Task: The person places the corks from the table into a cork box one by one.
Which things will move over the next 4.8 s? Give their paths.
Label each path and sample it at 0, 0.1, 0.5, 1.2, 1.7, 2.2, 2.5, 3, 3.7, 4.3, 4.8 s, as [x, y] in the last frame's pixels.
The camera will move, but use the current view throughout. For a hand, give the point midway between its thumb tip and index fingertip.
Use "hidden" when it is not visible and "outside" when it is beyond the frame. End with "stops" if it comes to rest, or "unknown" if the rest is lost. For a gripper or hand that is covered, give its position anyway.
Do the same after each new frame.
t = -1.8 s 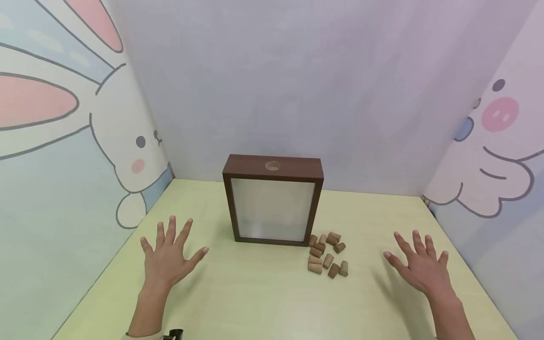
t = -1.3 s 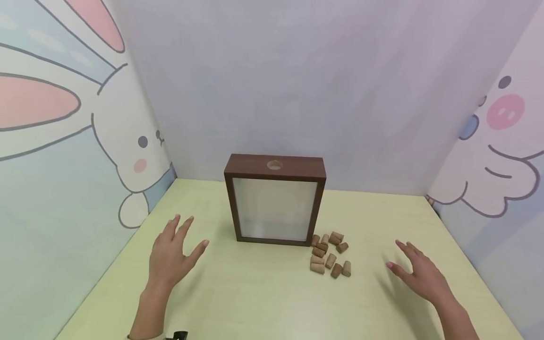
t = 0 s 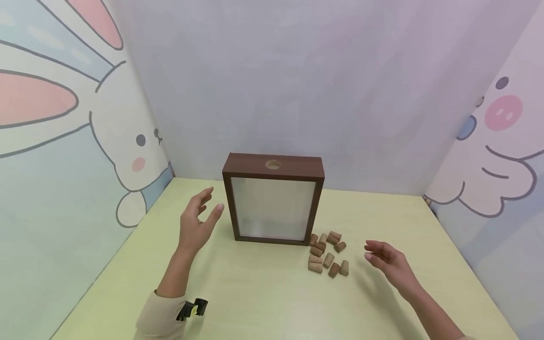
light tan cork: [344, 267] [344, 267] [344, 267] [344, 267] [344, 267] [346, 268] [346, 266] [335, 260] [322, 230] [313, 208] [312, 189]
left hand: [215, 199] [215, 196] [216, 183] [223, 156] [233, 155] [237, 156] [236, 157] stops
right hand: [371, 253] [368, 252] [363, 253] [351, 265] [348, 265] [348, 270] [349, 270] [338, 263] [322, 233] [314, 212] [311, 192]

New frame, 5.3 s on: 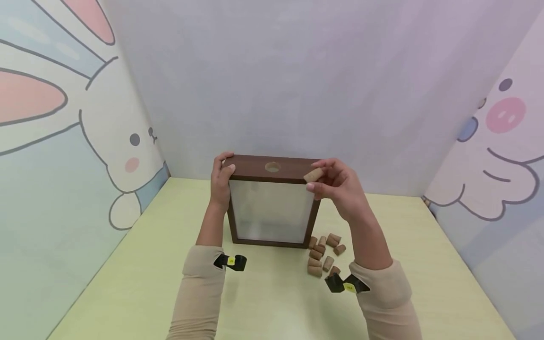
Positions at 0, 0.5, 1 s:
light tan cork: [314, 175] [310, 149] [286, 139]
right hand: [312, 177] [309, 148] [284, 139]

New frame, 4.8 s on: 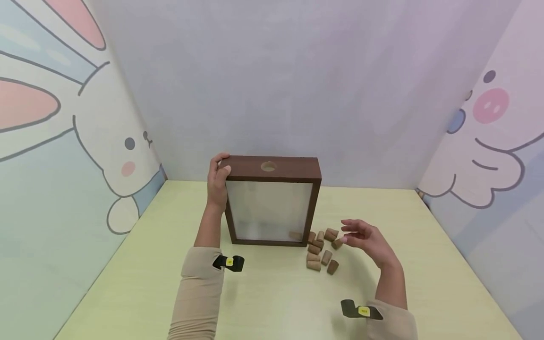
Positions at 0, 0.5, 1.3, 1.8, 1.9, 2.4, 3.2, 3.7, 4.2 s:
brown cork: [337, 244] [337, 244] [337, 243] [339, 241] [341, 239] [342, 231] [337, 209] [344, 189] [335, 170]
right hand: [345, 233] [346, 237] [342, 244] [343, 245] [344, 243] [345, 237] [340, 213] [348, 192] [339, 172]

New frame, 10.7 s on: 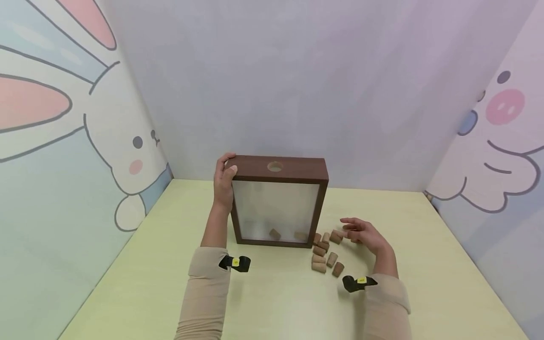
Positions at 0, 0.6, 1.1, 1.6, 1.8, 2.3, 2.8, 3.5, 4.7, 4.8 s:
tan cork: [337, 233] [339, 234] [344, 236] [343, 236] [344, 233] [343, 227] [339, 216] [339, 203] [318, 170] [316, 168]
right hand: [346, 229] [342, 237] [344, 239] [345, 239] [347, 235] [345, 229] [341, 219] [338, 205] [319, 173] [317, 171]

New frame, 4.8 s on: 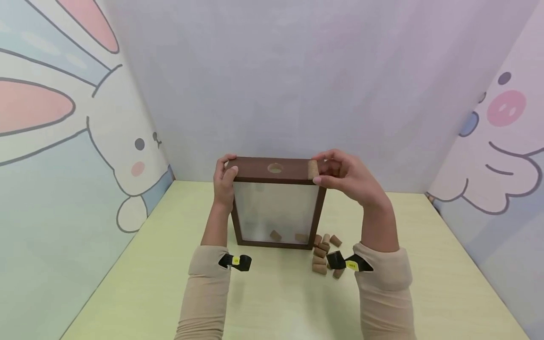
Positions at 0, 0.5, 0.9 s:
tan cork: [313, 170] [299, 164] [287, 158]
right hand: [316, 172] [301, 165] [287, 158]

